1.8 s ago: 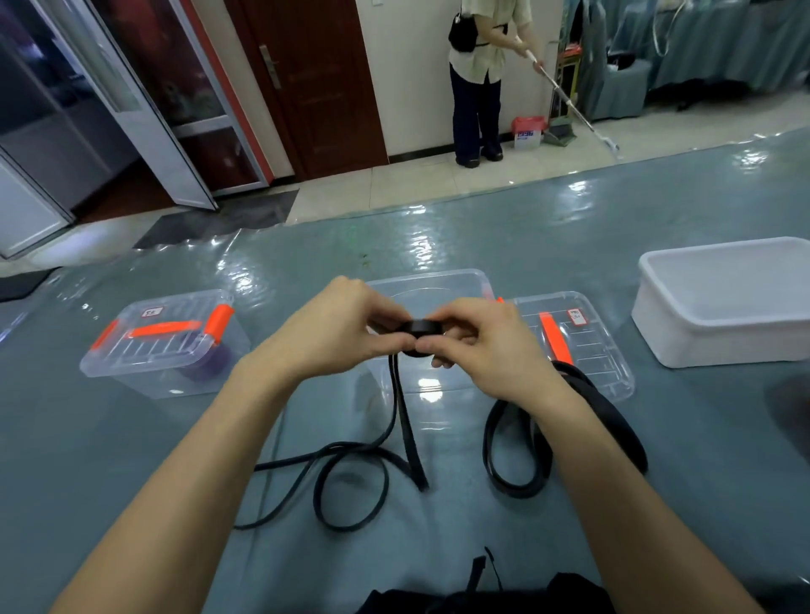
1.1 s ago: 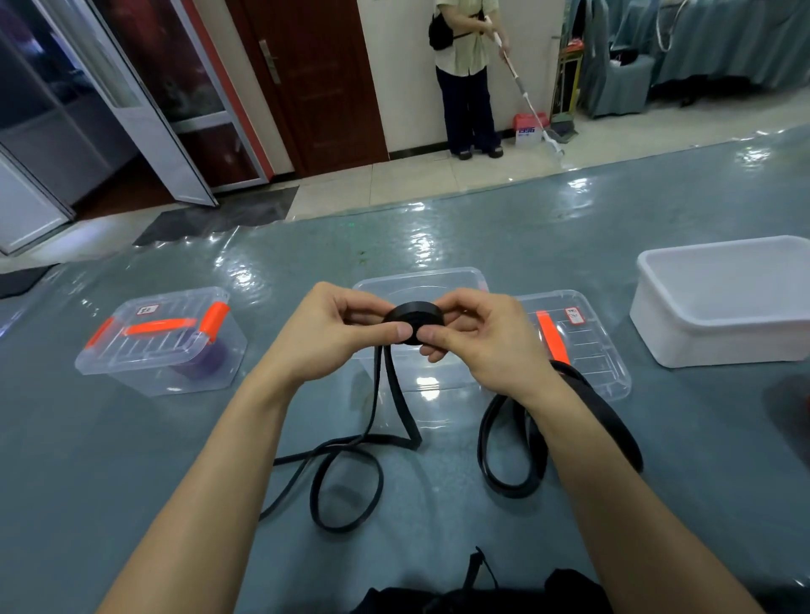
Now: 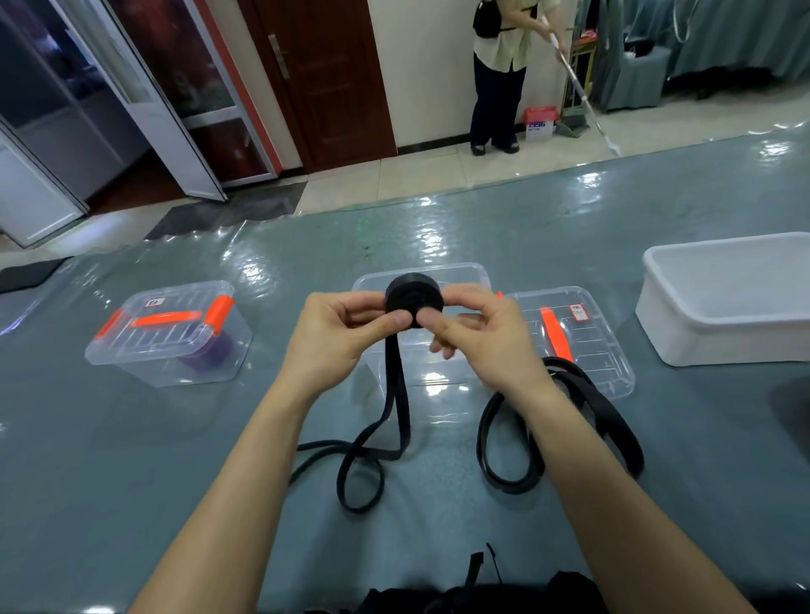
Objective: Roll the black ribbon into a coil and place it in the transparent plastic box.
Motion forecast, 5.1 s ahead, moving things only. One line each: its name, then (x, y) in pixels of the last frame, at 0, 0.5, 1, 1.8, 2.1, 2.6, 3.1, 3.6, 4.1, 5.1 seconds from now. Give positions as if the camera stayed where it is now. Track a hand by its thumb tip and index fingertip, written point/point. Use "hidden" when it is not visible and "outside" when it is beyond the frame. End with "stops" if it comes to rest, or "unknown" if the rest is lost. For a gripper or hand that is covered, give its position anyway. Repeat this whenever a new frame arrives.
narrow black ribbon: (414, 297) (414, 343) (433, 287) (376, 348) (353, 326) (276, 272) (265, 324) (268, 270) (272, 251) (228, 237)
left hand: (405, 319)/(405, 303) (409, 343)/(400, 338) (399, 320)/(403, 304) (372, 356)/(370, 346) (333, 348)/(335, 325) (248, 289)/(264, 282) (251, 317)/(266, 316) (242, 291)/(248, 270) (237, 265)/(257, 260) (216, 229)/(204, 201)
right hand: (421, 315)/(426, 298) (418, 354)/(421, 345) (449, 297)/(449, 287) (367, 369)/(368, 340) (353, 329)/(352, 319) (284, 266)/(287, 277) (271, 321)/(277, 316) (276, 272)/(285, 267) (277, 252)/(295, 257) (230, 234)/(238, 227)

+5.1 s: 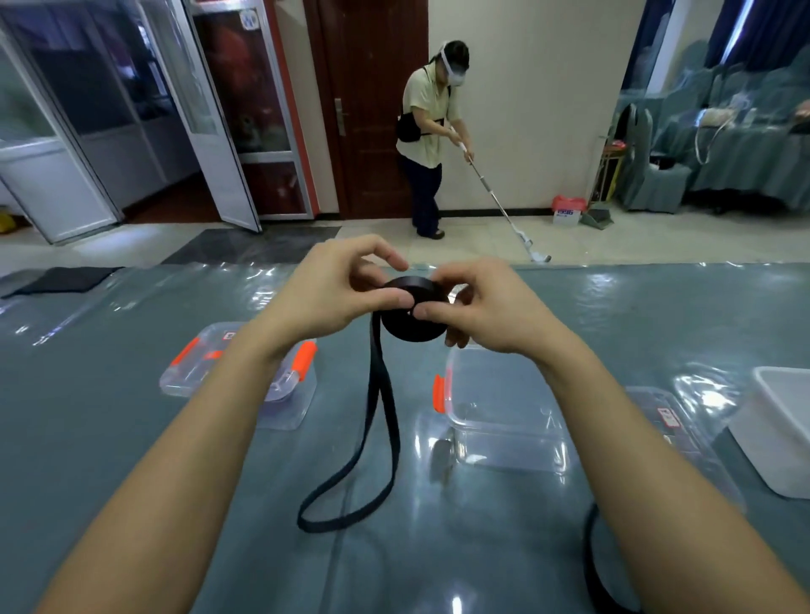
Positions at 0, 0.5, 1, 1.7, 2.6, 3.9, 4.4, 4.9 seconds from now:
narrow black ribbon: (414, 309) (429, 318) (413, 376) (426, 316) (389, 405) (409, 373) (415, 441) (428, 408)
left hand: (406, 299)/(397, 271) (406, 328)/(411, 320) (420, 377)/(398, 366) (393, 332)/(395, 321) (378, 399)/(380, 389) (388, 377)/(386, 366) (412, 436)/(408, 427) (408, 436)/(402, 426)
right hand: (420, 308)/(425, 301) (446, 322)/(445, 324) (418, 390)/(420, 361) (439, 332)/(438, 327) (393, 396)/(405, 388) (412, 390)/(416, 372) (415, 447)/(424, 440) (451, 415)/(452, 413)

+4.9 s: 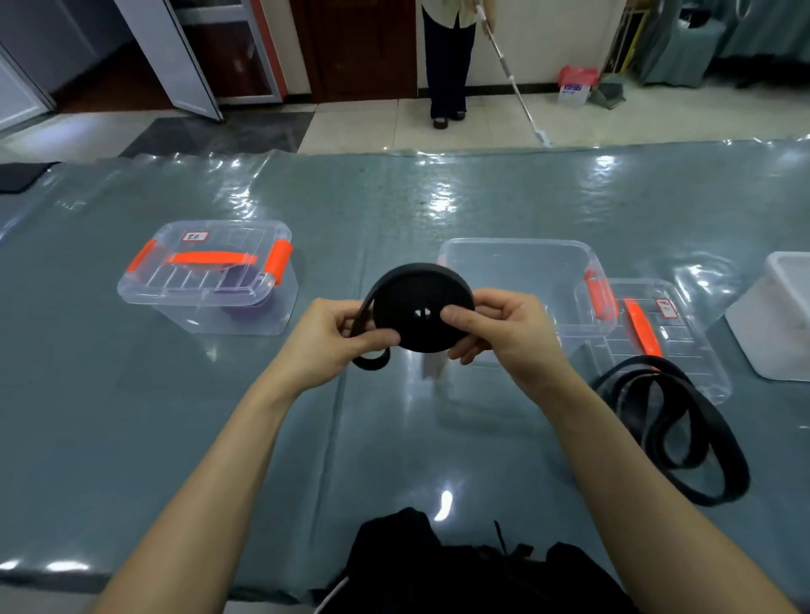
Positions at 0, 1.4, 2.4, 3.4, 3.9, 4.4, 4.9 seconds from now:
narrow black ribbon: (420, 308) (389, 370) (424, 320) (483, 282) (496, 320) (488, 328) (485, 330)
left hand: (398, 338)/(391, 328) (381, 380)/(362, 354) (395, 303)/(392, 274) (473, 268)/(462, 252) (476, 313)/(482, 321) (474, 317)/(483, 320) (470, 313)/(469, 305)
right hand: (446, 315)/(446, 312) (401, 374)/(415, 372) (444, 309)/(441, 321) (476, 312)/(509, 258) (502, 339)/(522, 300) (493, 346)/(517, 308) (488, 350)/(520, 313)

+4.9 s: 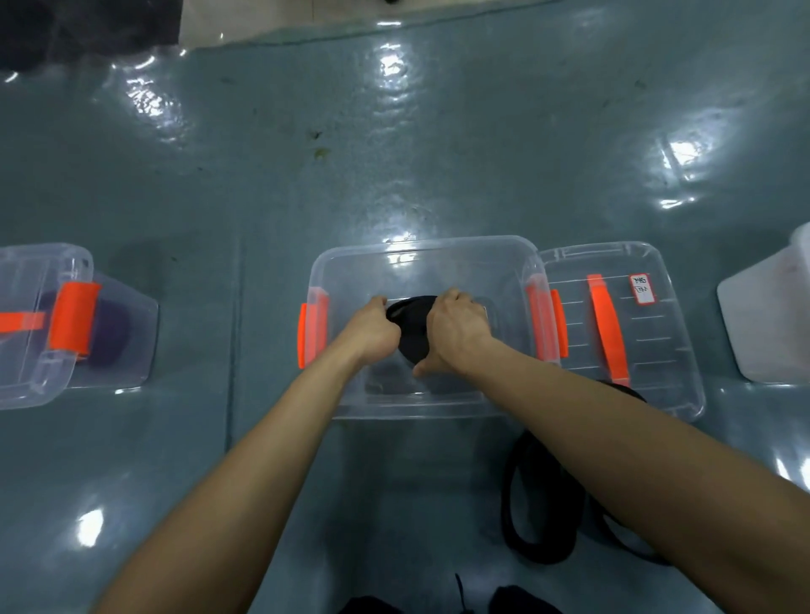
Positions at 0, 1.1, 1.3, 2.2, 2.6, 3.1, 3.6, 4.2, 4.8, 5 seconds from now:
narrow black ribbon: (414, 327) (431, 314) stops
wide black ribbon: (559, 491) (606, 489) (597, 483) outside outside (426, 540) (421, 508) outside outside outside
left hand: (383, 327)/(386, 304) (477, 381)/(459, 383) (480, 387)/(463, 377) outside/(359, 559) (229, 612)/(224, 590) (243, 575)/(264, 536) (420, 584)/(410, 548) outside unknown
right hand: (411, 372)/(454, 306) (544, 462)/(656, 426) (552, 456)/(641, 442) outside/(413, 586) (454, 541)/(471, 553) (538, 492)/(551, 449) (522, 529)/(528, 485) (371, 607)/(383, 587) unknown

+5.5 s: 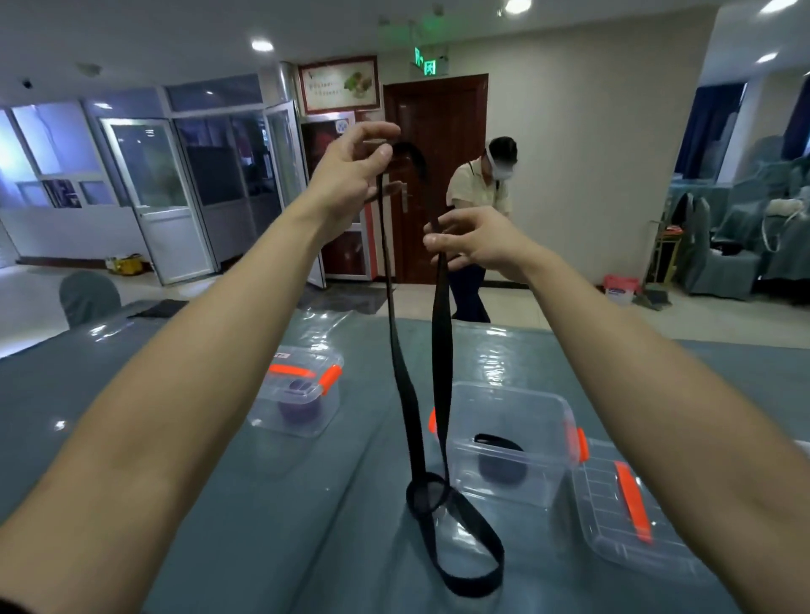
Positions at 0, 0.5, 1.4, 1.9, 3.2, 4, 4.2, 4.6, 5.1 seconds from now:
wide black ribbon: (428, 475) (421, 485) (450, 429) (481, 515) (494, 541) (512, 538) (506, 534) (496, 531) (504, 535)
left hand: (386, 155)/(397, 141) (369, 318)/(385, 309) (459, 262)/(462, 233) (523, 436)/(521, 394) (521, 524)/(532, 500) (561, 518)/(569, 490) (553, 518)/(558, 488) (535, 504)/(532, 483) (558, 523)/(566, 490)
right hand: (427, 241)/(429, 230) (449, 402)/(436, 402) (470, 262)/(471, 263) (523, 412)/(528, 420) (552, 525)/(547, 514) (585, 514)/(584, 522) (577, 515)/(572, 520) (546, 522)/(554, 473) (561, 530)/(574, 509)

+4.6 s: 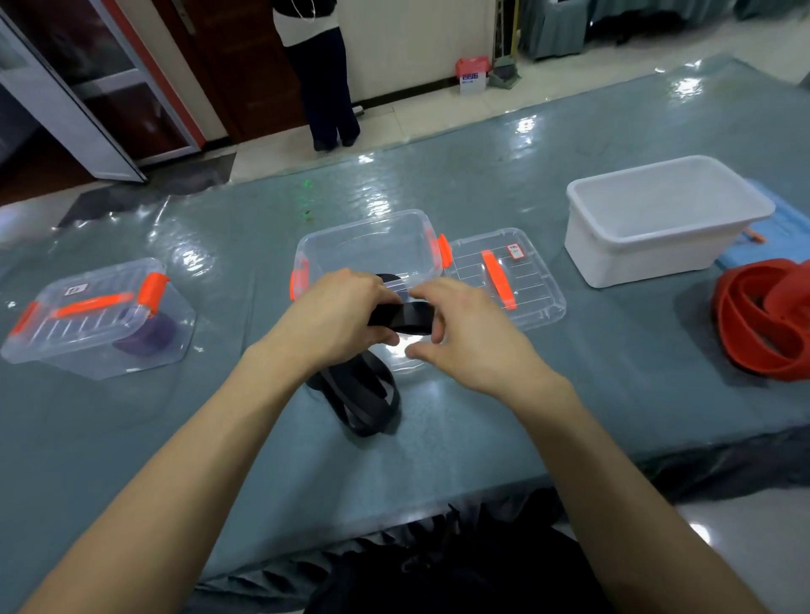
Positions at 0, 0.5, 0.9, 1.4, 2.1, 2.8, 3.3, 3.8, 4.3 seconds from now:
wide black ribbon: (364, 377) (370, 379) (368, 376) (369, 373) (389, 367) (385, 364) (376, 362) (375, 372) (347, 373)
left hand: (397, 334)/(391, 314) (417, 344)/(419, 309) (415, 337)/(417, 303) (420, 333)/(423, 299) (427, 317)/(431, 278) (418, 294)/(418, 272) (424, 305)/(423, 271) (396, 313)/(397, 281) (362, 329)/(361, 304)
right hand: (408, 347)/(406, 296) (425, 347)/(431, 323) (432, 338)/(426, 314) (433, 333)/(441, 317) (441, 305)/(448, 287) (426, 305)/(426, 285) (426, 312)/(436, 284) (406, 324)/(411, 295) (373, 338)/(367, 295)

